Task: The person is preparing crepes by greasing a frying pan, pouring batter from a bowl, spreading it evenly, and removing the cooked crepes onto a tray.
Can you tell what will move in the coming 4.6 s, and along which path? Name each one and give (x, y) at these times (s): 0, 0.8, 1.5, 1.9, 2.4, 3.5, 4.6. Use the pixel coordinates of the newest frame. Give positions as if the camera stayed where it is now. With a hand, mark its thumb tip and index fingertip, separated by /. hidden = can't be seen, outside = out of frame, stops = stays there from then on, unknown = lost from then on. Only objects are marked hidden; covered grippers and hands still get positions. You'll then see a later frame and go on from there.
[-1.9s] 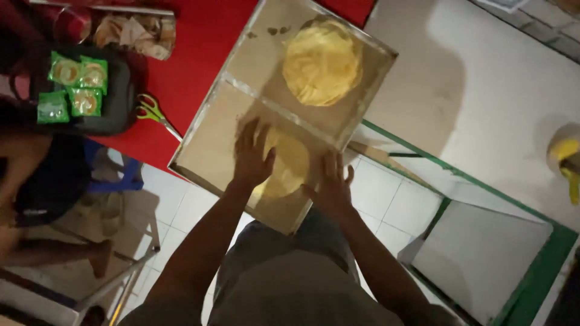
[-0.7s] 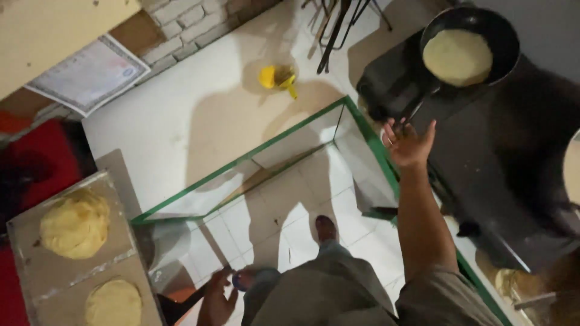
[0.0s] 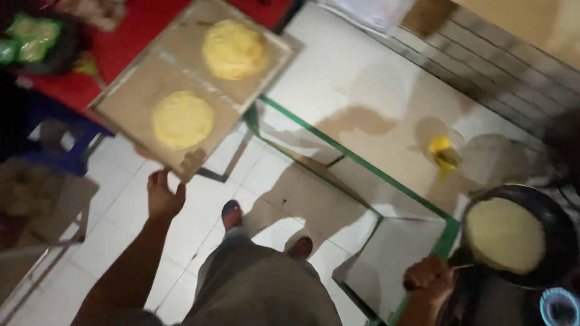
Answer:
black frying pan: (518, 237) (191, 117) (316, 96) (393, 123) (434, 126) (554, 182) (517, 134)
yellow pastry brush: (446, 165) (446, 165) (446, 165) (446, 165) (453, 150) (550, 223) (493, 167)
cooked crepe: (505, 235) (312, 162) (187, 115) (187, 115) (187, 115) hidden hidden
left hand: (180, 185)/(169, 168) (130, 209)/(118, 192) (285, 180)/(288, 180) (357, 185)/(353, 191) (385, 181)/(375, 195) (442, 175)/(434, 172) (430, 180)/(416, 180)
right hand: (437, 259)/(435, 275) (237, 164)/(242, 164) (293, 171)/(284, 182) (393, 214)/(395, 216) (457, 153)/(466, 151) (552, 225)/(558, 219) (515, 181)/(516, 176)

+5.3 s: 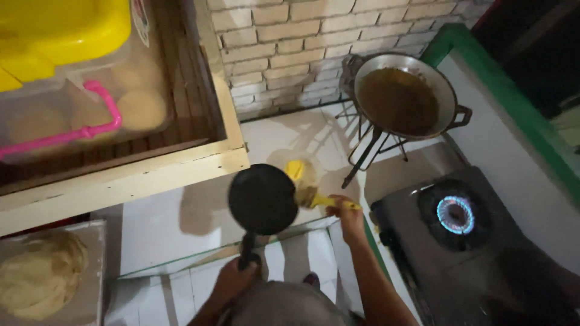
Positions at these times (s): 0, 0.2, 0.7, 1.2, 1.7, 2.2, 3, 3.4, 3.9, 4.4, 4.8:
black frying pan: (263, 201) (227, 208) (278, 203) (413, 252) (478, 282) (476, 291) (487, 303) (485, 306) (490, 310) (493, 306) (485, 301)
yellow pastry brush: (323, 200) (320, 189) (308, 175) stops
left hand: (253, 264)/(252, 262) (224, 265)/(221, 270) (238, 277)/(234, 270) (339, 306)/(339, 296) outside outside outside outside outside outside outside
right hand: (335, 198)/(328, 197) (328, 188)/(325, 188) (314, 283)/(321, 277) outside outside outside outside outside outside outside outside

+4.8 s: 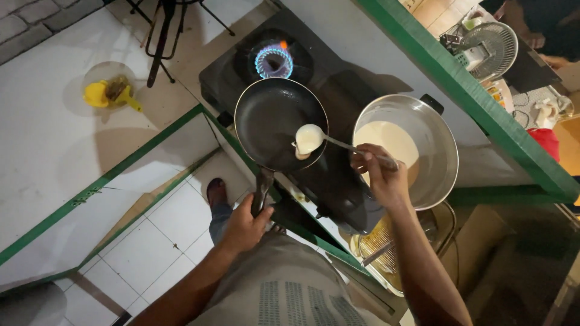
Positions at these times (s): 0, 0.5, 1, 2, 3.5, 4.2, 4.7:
black frying pan: (281, 126) (288, 135) (288, 103) (256, 84) (289, 139) (287, 152) (292, 151)
long metal ladle: (343, 146) (347, 131) (313, 93) (285, 139) (310, 173) (297, 170) (285, 167)
left hand: (271, 207)/(265, 210) (272, 206)/(277, 203) (278, 201)/(282, 193) (255, 197)/(248, 185) (264, 219)/(275, 217) (262, 230)/(267, 228) (264, 239)/(266, 235)
right hand: (365, 152)/(356, 148) (362, 157)/(354, 148) (329, 122)/(322, 109) (320, 179)/(304, 162) (335, 204)/(329, 193) (316, 198)/(305, 187) (302, 197)/(294, 186)

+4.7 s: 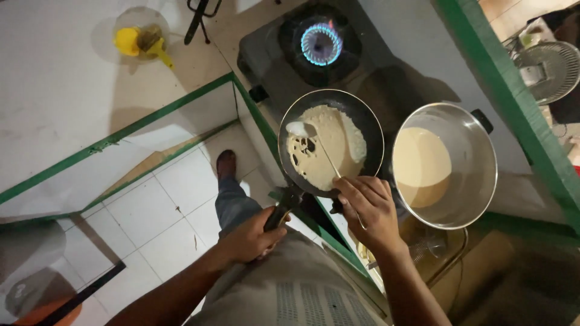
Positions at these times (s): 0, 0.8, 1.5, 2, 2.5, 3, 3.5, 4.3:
black frying pan: (330, 144) (371, 114) (380, 112) (368, 129) (363, 131) (357, 129) (352, 120) (333, 108)
long metal ladle: (329, 163) (368, 162) (380, 181) (375, 173) (372, 168) (365, 164) (359, 161) (436, 202)
left hand: (285, 229)/(287, 225) (308, 215)/(309, 203) (318, 213)/(317, 205) (314, 220)/(313, 218) (312, 218)/(309, 219) (307, 221)/(302, 221) (304, 217)/(299, 218) (291, 209)/(294, 199)
right hand: (342, 198)/(335, 184) (377, 213)/(374, 197) (383, 227)/(380, 211) (382, 211)/(376, 191) (374, 208)/(368, 190) (368, 203)/(362, 186) (369, 203)/(361, 185) (433, 217)/(437, 207)

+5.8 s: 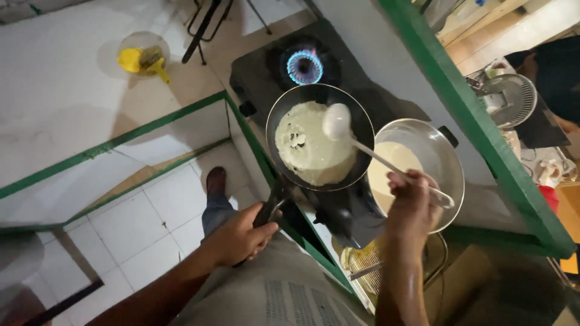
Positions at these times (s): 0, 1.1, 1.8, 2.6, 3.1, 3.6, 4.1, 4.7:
black frying pan: (319, 139) (310, 75) (272, 95) (229, 165) (278, 119) (305, 58) (357, 74) (358, 57)
long metal ladle: (381, 160) (462, 210) (427, 200) (409, 202) (410, 203) (412, 215) (403, 133) (340, 72)
left hand: (274, 225)/(277, 226) (266, 199)/(272, 183) (235, 205)/(225, 204) (188, 231)/(182, 243) (239, 215)/(242, 198) (274, 134)/(270, 128) (284, 131)/(287, 132) (275, 108)/(280, 112)
right hand: (420, 181)/(411, 179) (472, 228)/(481, 230) (453, 225)/(447, 222) (426, 221)/(423, 217) (430, 228)/(422, 221) (417, 245)/(421, 233) (413, 176)/(408, 170) (337, 108)/(338, 102)

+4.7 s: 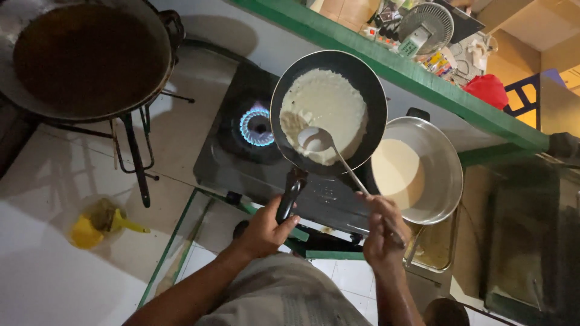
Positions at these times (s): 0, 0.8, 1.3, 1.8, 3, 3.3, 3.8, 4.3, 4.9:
black frying pan: (327, 114) (325, 132) (326, 134) (281, 120) (259, 120) stops
long metal ladle: (349, 171) (323, 141) (333, 141) (477, 204) (445, 171) (412, 172) (446, 220) (429, 165) (435, 202)
left hand: (296, 218)/(294, 209) (297, 228)/(296, 220) (298, 231)/(298, 221) (264, 208)/(263, 205) (210, 277)/(218, 281) (238, 313)/outside (255, 303)/(246, 306) (244, 278)/(237, 276) (223, 257)/(218, 259)
right hand: (377, 216)/(368, 203) (339, 174)/(333, 162) (360, 175)/(350, 164) (502, 237)/(497, 229) (455, 173)/(448, 165) (411, 185)/(407, 177) (459, 252)/(449, 240) (434, 192)/(427, 179) (461, 197)/(444, 200)

